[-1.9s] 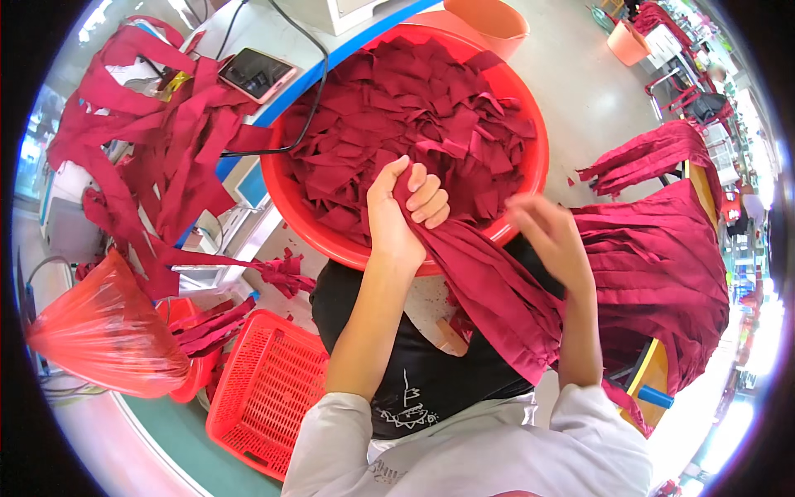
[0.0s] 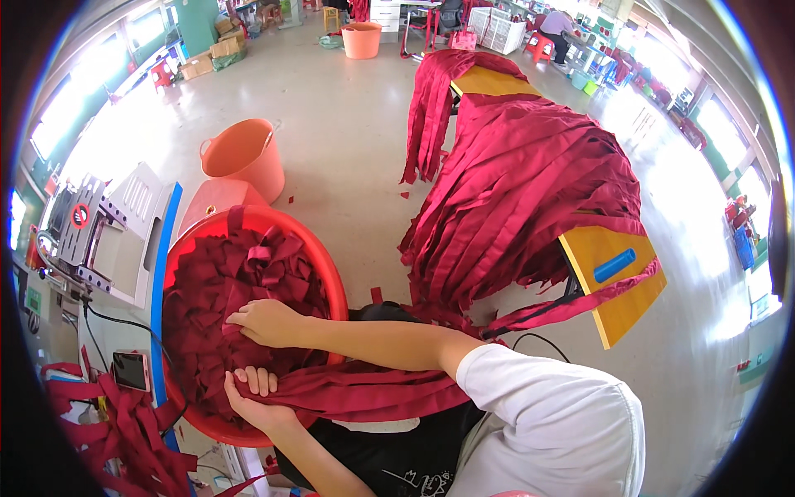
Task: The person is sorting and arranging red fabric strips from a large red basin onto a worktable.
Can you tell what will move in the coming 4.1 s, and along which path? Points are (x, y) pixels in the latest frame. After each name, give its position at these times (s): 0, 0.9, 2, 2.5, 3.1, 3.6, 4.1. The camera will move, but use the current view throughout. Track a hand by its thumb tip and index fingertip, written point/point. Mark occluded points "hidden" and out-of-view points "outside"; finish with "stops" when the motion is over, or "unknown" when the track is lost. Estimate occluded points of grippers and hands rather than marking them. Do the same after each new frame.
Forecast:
red fabric strip: (234, 311) (235, 308) (238, 324) (241, 326) (245, 327) stops
right hand: (245, 331)/(235, 324) (242, 328)/(229, 322) (246, 324)/(239, 322) (250, 329)/(244, 325) (253, 332)/(249, 330) stops

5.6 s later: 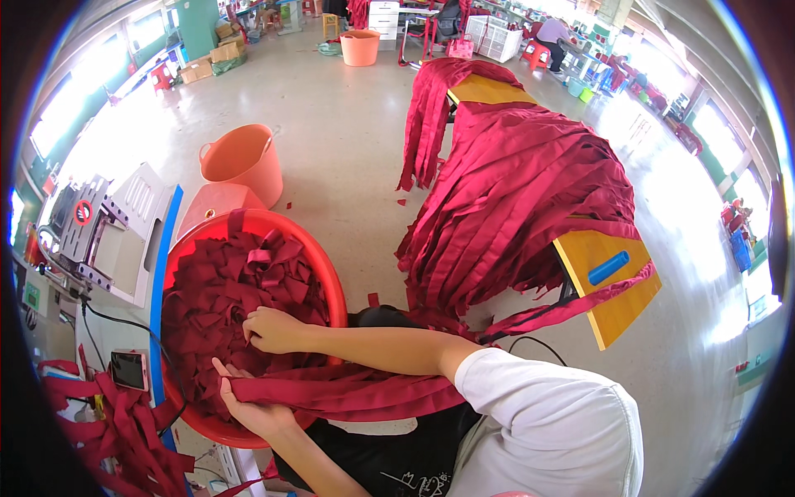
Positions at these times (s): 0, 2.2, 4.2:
left hand: (217, 383)/(214, 359) (228, 383)/(235, 384) (226, 381)/(236, 385)

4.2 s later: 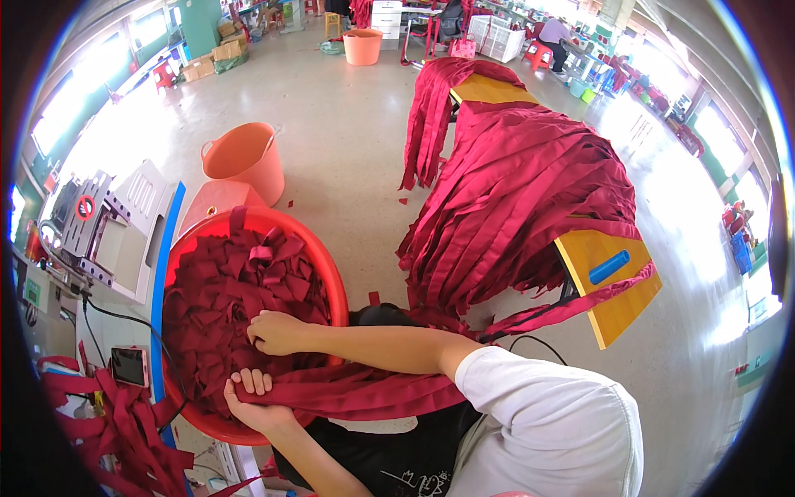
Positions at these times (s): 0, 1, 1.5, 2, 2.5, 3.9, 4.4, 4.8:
bundle of red fabric strips: (354, 391) (362, 396) (356, 394) (349, 403) (358, 398) (369, 375) (347, 385) (341, 386)
red fabric strip: (252, 340) (251, 364) (257, 371) (258, 360) (260, 364) (363, 346) hidden hidden
left hand: (227, 378)/(237, 381) (232, 366)/(262, 360) (225, 375)/(246, 379) (252, 348)/(258, 340) (243, 363)/(256, 340) (221, 380)/(237, 388) (229, 377)/(244, 382) (231, 375)/(246, 379)
right hand: (260, 344)/(258, 344) (232, 355)/(240, 353) (243, 355)/(262, 359) (263, 345)/(274, 347) (261, 358)/(278, 358) (469, 338)/(470, 339) (258, 262)/(245, 237) (291, 228)/(275, 219)

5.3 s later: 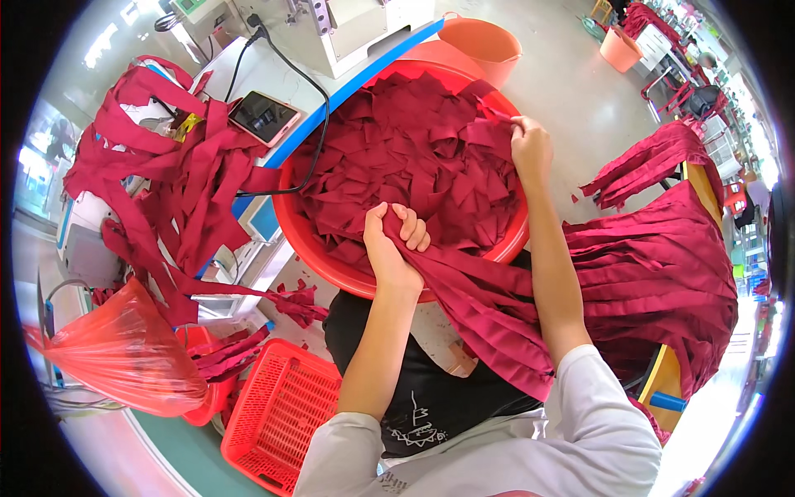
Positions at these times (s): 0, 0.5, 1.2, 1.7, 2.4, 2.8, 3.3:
bundle of red fabric strips: (481, 302) (470, 306) (475, 313) (471, 316) (464, 323) (468, 319) (470, 326)
red fabric strip: (499, 124) (512, 140) (522, 156) (452, 169) (408, 131) (420, 240) (393, 254)
left hand: (386, 205)/(401, 218) (386, 205)/(403, 217) (401, 207)/(418, 219) (397, 207)/(413, 217) stops
right hand: (520, 126)/(516, 119) (561, 106)/(558, 86) (470, 162)/(477, 166) (445, 162)/(444, 163) (466, 154)/(441, 110) (454, 214)/(446, 209) (401, 256)/(393, 235)

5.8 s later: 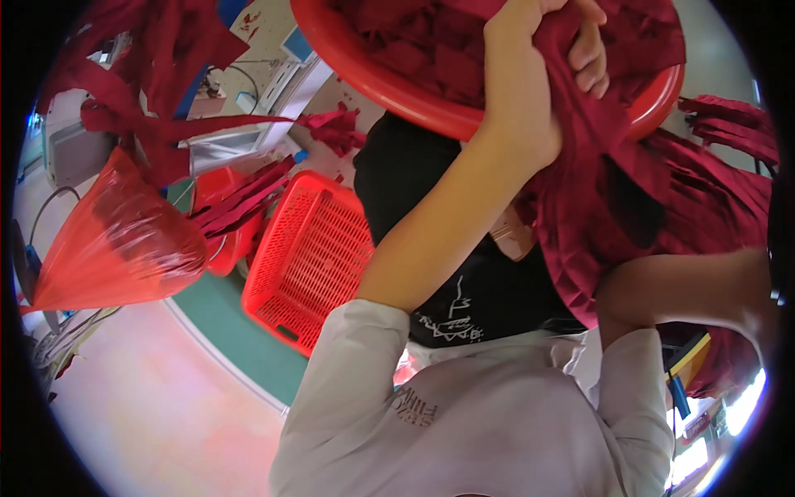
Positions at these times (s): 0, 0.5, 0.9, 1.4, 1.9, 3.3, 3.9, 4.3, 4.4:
bundle of red fabric strips: (590, 186) (564, 229) (586, 192) (588, 193) (595, 198) (587, 188) (585, 210) stops
red fabric strip: (565, 50) (552, 8) (560, 73) (641, 192) (589, 156) hidden hidden hidden hidden
red fabric strip: hidden hidden hidden hidden hidden (575, 17) (507, 7) (507, 45) (511, 44)
left hand: outside/(575, 20) (623, 59)/(615, 76) outside/(529, 15) outside/(449, 11) outside/(438, 11) outside outside/(537, 16) outside/(501, 12) outside/(504, 10)

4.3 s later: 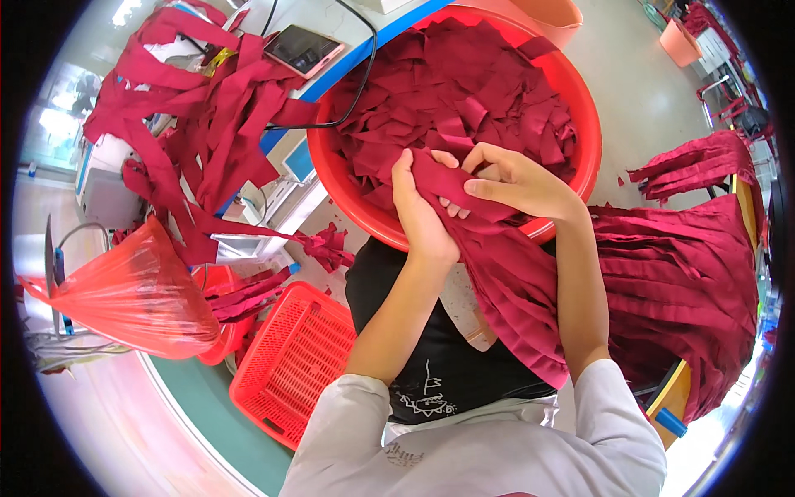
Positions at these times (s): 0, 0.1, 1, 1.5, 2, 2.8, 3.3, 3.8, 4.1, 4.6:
bundle of red fabric strips: (512, 286) (509, 287) (505, 293) (519, 295) (520, 275) (523, 277) (512, 268) (513, 279) (515, 289) (518, 279)
red fabric strip: (453, 186) (455, 186) (462, 185) (502, 235) (549, 227) hidden hidden hidden hidden hidden
red fabric strip: hidden hidden hidden hidden hidden hidden (479, 160) (538, 123) (614, 167) (613, 133)
left hand: (402, 153)/(448, 165) (403, 152)/(450, 163) (461, 157)/(467, 155) (454, 154)/(474, 180) (410, 141)/(418, 168) (428, 142)/(441, 166) (420, 145)/(432, 167) (454, 150)/(471, 169) (508, 161)/(544, 179) (444, 150)/(472, 170)
right hand: (471, 186)/(471, 178) (476, 185)/(482, 182) (480, 182)/(482, 184) (526, 274)/(521, 248) (611, 264)/(614, 247) (622, 240)/(619, 236) (480, 166)/(484, 151) (544, 145)/(550, 146) (647, 165)/(671, 105) (630, 122)/(638, 122)

